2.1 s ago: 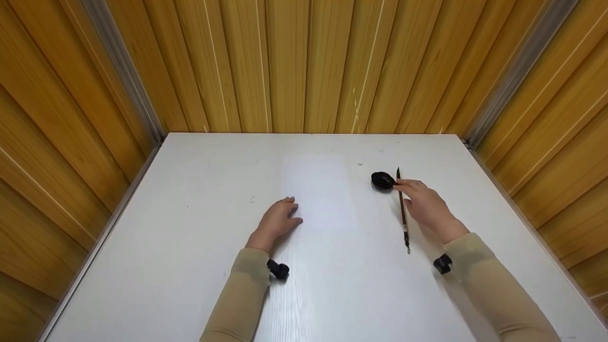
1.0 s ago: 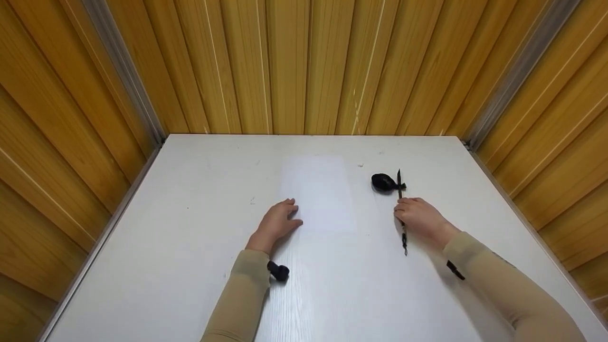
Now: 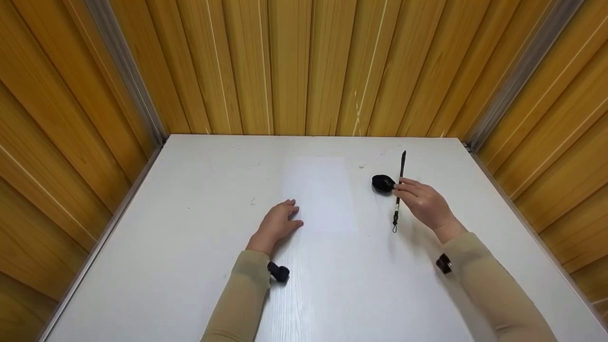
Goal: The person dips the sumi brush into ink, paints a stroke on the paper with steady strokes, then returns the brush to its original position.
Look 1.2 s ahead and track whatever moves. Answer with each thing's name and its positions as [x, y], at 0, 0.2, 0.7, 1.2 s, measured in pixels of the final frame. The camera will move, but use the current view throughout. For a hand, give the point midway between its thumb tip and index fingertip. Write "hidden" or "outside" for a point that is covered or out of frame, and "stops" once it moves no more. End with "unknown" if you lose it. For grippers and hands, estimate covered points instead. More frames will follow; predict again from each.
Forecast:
wooden sumi brush with black tip: [399, 190] [401, 181] [444, 158] [445, 179]
right hand: [402, 195] [405, 182] [449, 157] [456, 179]

